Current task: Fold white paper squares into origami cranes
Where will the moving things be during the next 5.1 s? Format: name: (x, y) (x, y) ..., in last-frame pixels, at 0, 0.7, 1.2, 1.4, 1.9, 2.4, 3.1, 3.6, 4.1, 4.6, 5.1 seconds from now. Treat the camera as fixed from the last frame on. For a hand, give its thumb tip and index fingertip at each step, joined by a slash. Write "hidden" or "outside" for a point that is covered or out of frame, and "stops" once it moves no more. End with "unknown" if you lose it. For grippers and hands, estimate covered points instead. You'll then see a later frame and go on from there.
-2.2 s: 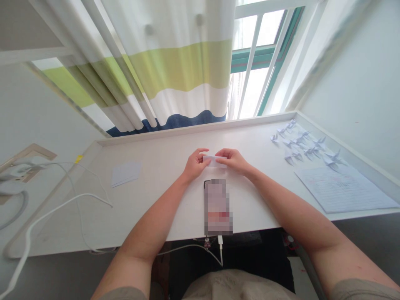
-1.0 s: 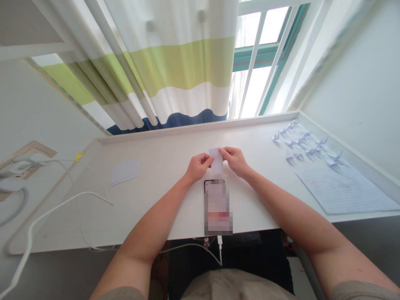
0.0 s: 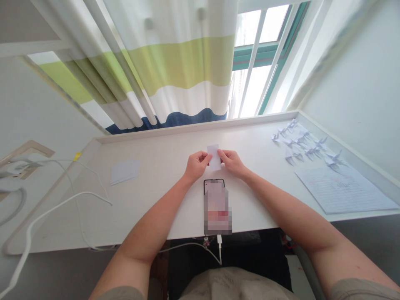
left hand: (215, 155)/(210, 161) (214, 153)/(211, 160) (210, 149)/(208, 160) (210, 149)/(208, 161) (215, 154)/(210, 165) (219, 159)/(213, 168) (211, 152)/(210, 155) (214, 153)/(208, 159) (210, 152)/(202, 159) (211, 154)/(207, 156) (207, 152)/(203, 152)
right hand: (217, 149)/(215, 161) (216, 149)/(220, 163) (212, 152)/(217, 167) (212, 152)/(217, 167) (219, 148)/(222, 163) (221, 146)/(224, 160) (216, 152)/(218, 159) (210, 159)/(210, 156) (219, 150)/(218, 153) (215, 156)/(218, 159) (214, 160)/(218, 147)

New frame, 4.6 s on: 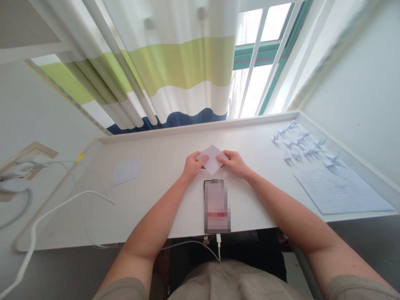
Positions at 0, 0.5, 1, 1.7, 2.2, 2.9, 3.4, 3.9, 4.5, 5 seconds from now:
white paper square: (212, 158) (210, 154) (205, 153) (203, 154) (203, 154) (204, 155) (202, 156) (214, 156) (215, 167) (215, 167)
left hand: (211, 156)/(207, 157) (207, 153)/(204, 153) (203, 151)/(200, 154) (202, 153)/(200, 153) (201, 154)/(200, 154) (202, 152)/(201, 154) (203, 150)/(200, 154) (213, 155)/(208, 156) (206, 165)/(209, 163) (213, 163)/(209, 157)
right hand: (215, 157)/(217, 160) (214, 161)/(218, 149) (207, 185)/(211, 146) (216, 195)/(211, 153) (217, 188)/(211, 152) (213, 178)/(209, 153) (214, 188)/(209, 152) (216, 158)/(216, 160) (222, 161)/(220, 162) (218, 164)/(217, 160)

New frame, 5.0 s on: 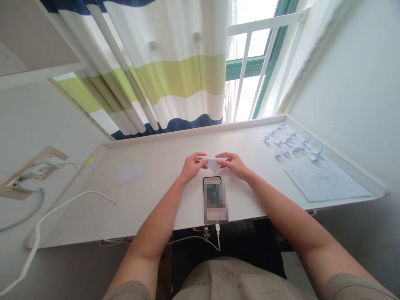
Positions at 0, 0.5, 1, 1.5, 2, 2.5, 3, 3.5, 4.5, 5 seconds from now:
white paper square: (212, 164) (210, 165) (215, 157) (216, 159) (216, 160) (216, 158) (214, 156) stops
left hand: (211, 161)/(207, 156) (213, 159)/(209, 156) (216, 162)/(212, 165) (214, 162)/(211, 167) (215, 163)/(212, 166) (215, 160)/(212, 164) (212, 155)/(211, 159) (211, 155)/(211, 159) (219, 163)/(215, 168) (221, 163)/(218, 167)
right hand: (215, 161)/(215, 159) (212, 163)/(213, 165) (214, 151)/(212, 155) (215, 148)/(214, 154) (218, 145)/(215, 151) (219, 143)/(217, 147) (216, 148)/(215, 155) (214, 152)/(214, 157) (231, 137)/(228, 145) (211, 155)/(214, 163)

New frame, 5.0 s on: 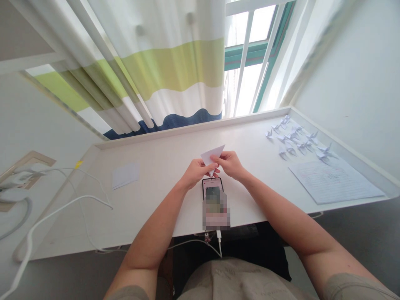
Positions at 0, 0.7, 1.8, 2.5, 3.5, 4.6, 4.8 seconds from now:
white paper square: (212, 157) (213, 155) (221, 144) (212, 157) (213, 160) (213, 166) (214, 165)
left hand: (221, 165)/(218, 168) (220, 165)/(217, 167) (211, 161)/(208, 167) (216, 165)/(212, 159) (205, 158)/(206, 157) (216, 166)/(213, 168) (216, 165)/(213, 169)
right hand: (210, 156)/(213, 164) (211, 153)/(216, 163) (231, 139)/(230, 145) (215, 153)/(214, 154) (219, 155)/(217, 154) (212, 155)/(211, 161) (212, 154)/(211, 159)

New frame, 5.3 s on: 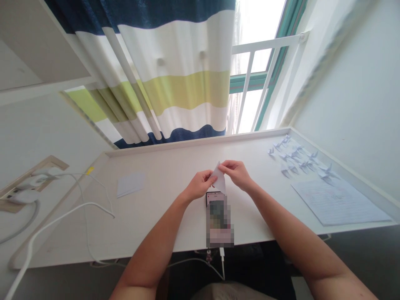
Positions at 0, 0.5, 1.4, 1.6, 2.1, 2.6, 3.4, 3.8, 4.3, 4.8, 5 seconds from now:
white paper square: (219, 178) (221, 177) (220, 175) (217, 173) (216, 172) (213, 169) (219, 179) (217, 177) stops
left hand: (221, 177)/(218, 181) (222, 176)/(218, 182) (221, 176)/(218, 180) (218, 173)/(215, 178) (217, 171)/(215, 177) (214, 169)/(211, 174) (219, 177)/(217, 181) (216, 181)/(216, 178) (213, 204)/(216, 181) (216, 185)/(217, 174) (217, 179)/(215, 176)
right hand: (217, 165)/(219, 170) (221, 161)/(220, 166) (222, 160)/(219, 167) (217, 169)/(218, 178) (217, 170)/(220, 181) (215, 174)/(222, 184) (219, 169)/(224, 180) (218, 170)/(225, 182) (220, 169)/(226, 182) (220, 168)/(223, 177) (217, 171)/(219, 177)

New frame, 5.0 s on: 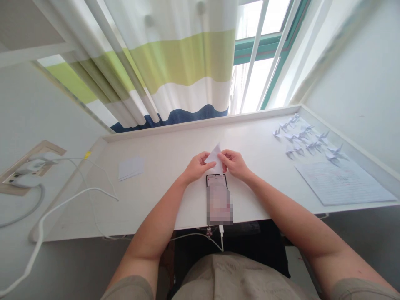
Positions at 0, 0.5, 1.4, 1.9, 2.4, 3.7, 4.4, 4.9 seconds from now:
white paper square: (216, 158) (218, 150) (218, 154) (216, 153) (221, 154) (221, 157) stops
left hand: (218, 162)/(215, 159) (219, 162)/(216, 162) (221, 185)/(224, 161) (214, 155)/(213, 159) (220, 160)/(214, 160) (220, 166)/(216, 153) (215, 156)/(214, 157) (212, 153)/(210, 155)
right hand: (217, 154)/(219, 160) (219, 152)/(222, 157) (220, 154)/(224, 157) (217, 157)/(220, 152) (214, 158)/(218, 154) (219, 155)/(218, 157) stops

